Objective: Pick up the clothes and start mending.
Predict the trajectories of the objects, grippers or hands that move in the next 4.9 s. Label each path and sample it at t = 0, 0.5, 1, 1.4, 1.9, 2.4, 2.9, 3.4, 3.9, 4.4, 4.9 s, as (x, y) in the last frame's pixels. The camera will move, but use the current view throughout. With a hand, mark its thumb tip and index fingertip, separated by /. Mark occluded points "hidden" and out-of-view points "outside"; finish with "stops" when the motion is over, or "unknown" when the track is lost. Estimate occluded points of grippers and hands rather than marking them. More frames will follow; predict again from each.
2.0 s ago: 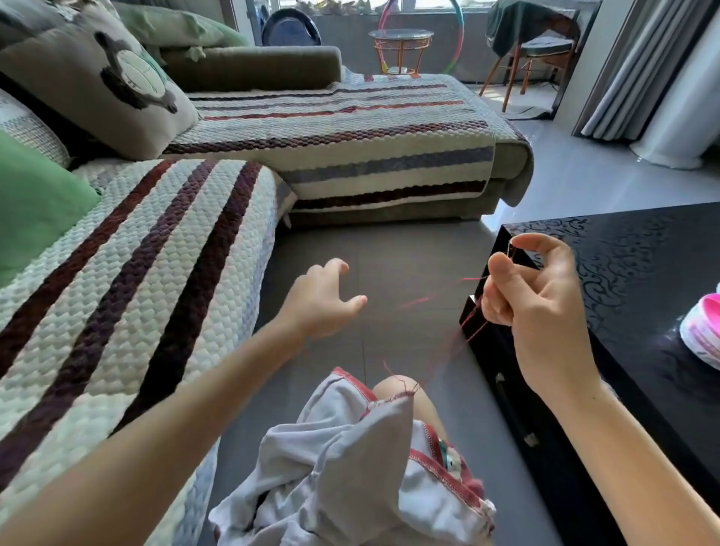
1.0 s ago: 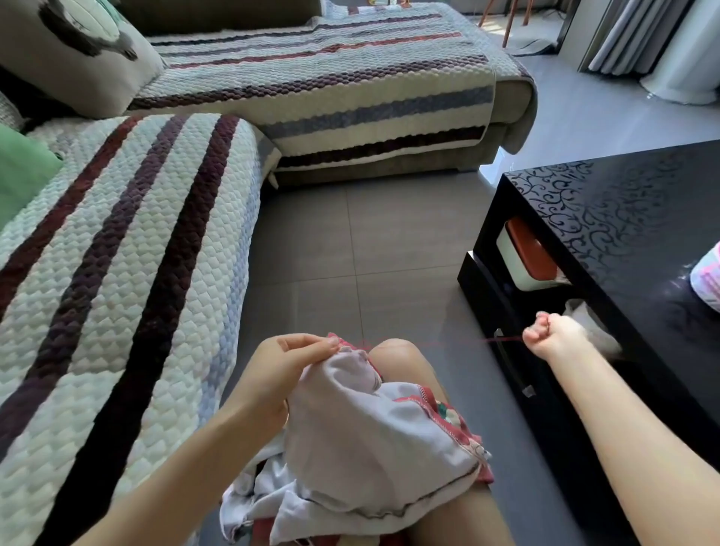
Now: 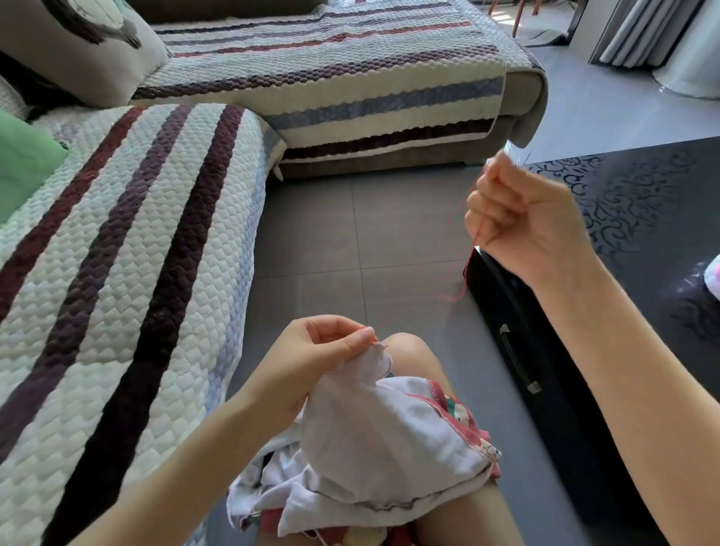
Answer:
white garment with red trim: (369, 441) (365, 448) (367, 446) (368, 452) (369, 455) (367, 456) (390, 462) (400, 457) (395, 450) stops
sewing needle with red thread: (488, 180) (406, 335) (394, 337) (436, 278) (471, 242) (399, 382) (477, 408) (442, 365) (430, 394) (426, 393) (424, 391)
left hand: (382, 334)/(379, 345) (372, 352)/(379, 362) (379, 381)/(379, 371) (395, 386)/(386, 380) (392, 397)/(379, 401) (369, 405)/(374, 397) (425, 420)/(425, 423) (431, 414)/(434, 417) (421, 403)/(427, 404) (418, 399)/(426, 401) (416, 393)/(428, 400)
right hand: (490, 157)/(496, 179) (390, 313)/(380, 295) (394, 339)/(402, 348) (427, 269)/(436, 287) (469, 202)/(528, 218) (383, 400)/(388, 401) (470, 421)/(467, 402) (431, 372)/(433, 373) (441, 392)/(434, 398) (436, 394)/(429, 396) (432, 392)/(429, 396)

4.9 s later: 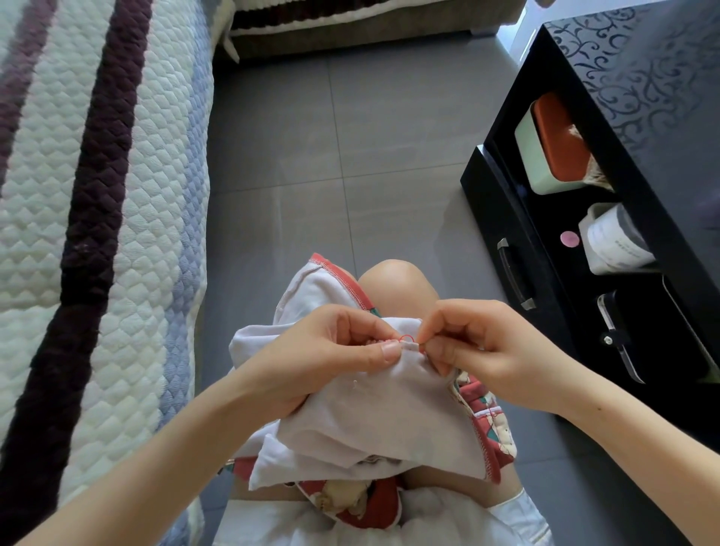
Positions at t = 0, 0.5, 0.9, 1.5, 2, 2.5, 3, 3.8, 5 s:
white garment with red trim: (374, 411) (374, 413) (370, 418) (372, 422) (368, 426) (373, 458) (365, 438) (365, 438) (380, 457)
sewing needle with red thread: (414, 343) (417, 345) (418, 343) (408, 343) (420, 349) (547, 196) (469, 151) (540, 114) (533, 290)
left hand: (404, 351)/(419, 360) (410, 356)/(421, 366) (421, 357)/(421, 368) (407, 332)/(411, 343) (399, 326)/(406, 330) (395, 263)/(408, 271) outside (340, 6)/outside (366, 314)/(375, 330)
right hand: (425, 344)/(420, 352) (430, 349)/(427, 363) (424, 347)/(423, 344) (409, 332)/(405, 321) (447, 323)/(437, 329) (557, 218)/(514, 228) (477, 164)/(443, 169) (528, 133)/(535, 180) (563, 283)/(546, 265)

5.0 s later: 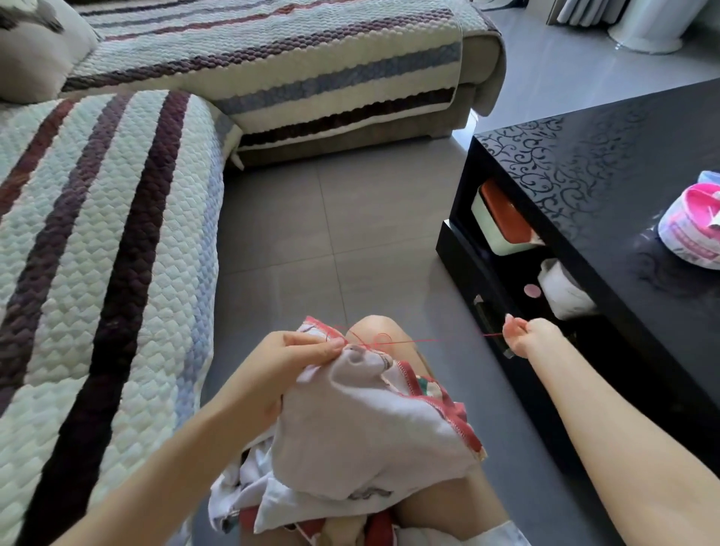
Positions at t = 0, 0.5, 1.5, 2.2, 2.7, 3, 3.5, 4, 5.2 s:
white garment with red trim: (358, 439) (354, 434) (339, 445) (334, 455) (335, 453) (340, 448) (343, 443) (344, 445) (350, 445)
sewing needle with red thread: (501, 334) (383, 342) (366, 363) (380, 298) (371, 318) (370, 370) (371, 372) (367, 372) (357, 356)
left hand: (347, 348)/(356, 362) (352, 349)/(352, 361) (357, 385)/(361, 401) (377, 404)/(359, 417) (368, 403)/(361, 407) (356, 399)/(362, 402) (359, 394)/(361, 395) (359, 400)/(363, 398) (361, 354)/(364, 365)
right hand: (523, 325)/(507, 311) (393, 350)/(390, 348) (360, 341)/(345, 332) (369, 277)/(371, 289) (357, 290)/(359, 282) (373, 360)/(369, 371) (372, 366)/(375, 375) (369, 368)/(373, 377) (360, 349)/(362, 352)

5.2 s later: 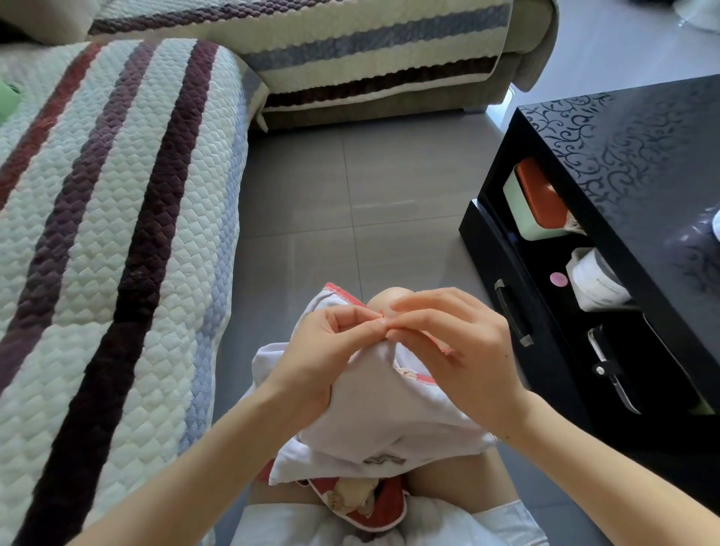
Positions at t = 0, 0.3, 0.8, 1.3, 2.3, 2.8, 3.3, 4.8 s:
white garment with red trim: (371, 411) (368, 410) (371, 410) (364, 401) (376, 401) (385, 392) (370, 388) (354, 399)
sewing needle with red thread: (388, 323) (398, 318) (507, 197) (433, 160) (547, 150) (551, 160) (518, 303) (380, 310)
left hand: (391, 322)/(394, 333) (391, 316)/(392, 321) (398, 187)/(397, 182) outside (421, 298)/(401, 320) (422, 302)/(415, 306) (355, 302)/(356, 310) (383, 313)/(382, 321)
right hand: (393, 316)/(393, 320) (437, 294)/(425, 306) (507, 158)/(488, 176) (427, 189)/(398, 203) (535, 163)/(516, 179) (545, 154)/(529, 167) (522, 279)/(518, 276) (378, 307)/(366, 311)

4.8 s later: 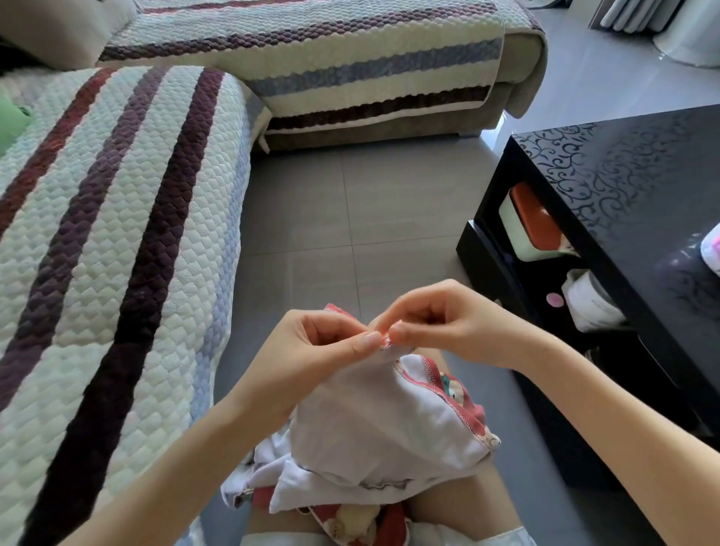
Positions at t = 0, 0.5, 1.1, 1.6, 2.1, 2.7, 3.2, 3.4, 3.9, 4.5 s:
white garment with red trim: (366, 428) (369, 436) (370, 440) (371, 438) (392, 440) (389, 425) (388, 430) stops
sewing needle with red thread: (385, 335) (423, 275) (440, 252) (402, 337) (437, 346) (425, 360) (421, 369) stops
left hand: (389, 339)/(387, 347) (386, 371)/(395, 355) (397, 382)/(388, 381) (397, 385)/(396, 374) (432, 397)/(433, 393) (417, 376)/(422, 380) (420, 384)/(429, 392) (421, 379)/(428, 392) (419, 374)/(424, 390) (420, 384)/(424, 394)
right hand: (383, 333)/(371, 336) (418, 257)/(425, 271) (441, 238)/(443, 245) (402, 340)/(395, 333) (443, 346)/(437, 355) (432, 363)/(433, 373) (426, 371)/(427, 382) (428, 369)/(431, 380) (431, 367)/(432, 378) (427, 372)/(429, 381)

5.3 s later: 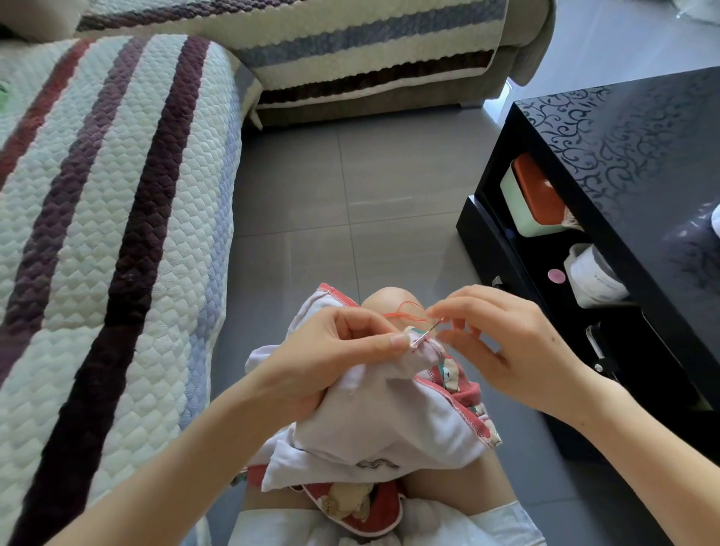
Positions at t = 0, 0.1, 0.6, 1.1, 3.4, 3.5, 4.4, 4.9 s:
white garment with red trim: (371, 417) (373, 418) (376, 421) (368, 424) (361, 393) (361, 393) (406, 410) (361, 428)
sewing needle with red thread: (426, 333) (427, 336) (417, 328) (403, 315) (439, 70) (435, 117) (510, 168) (490, 278)
left hand: (411, 344)/(415, 357) (420, 346)/(416, 360) (411, 323)/(415, 335) (405, 307)/(416, 315) unknown
right hand: (437, 321)/(426, 307) (442, 314)/(427, 317) (420, 329)/(417, 306) (412, 299)/(409, 307) (444, 77)/(418, 122) (469, 68)/(437, 65) (535, 107)/(520, 151) (520, 242)/(530, 245)

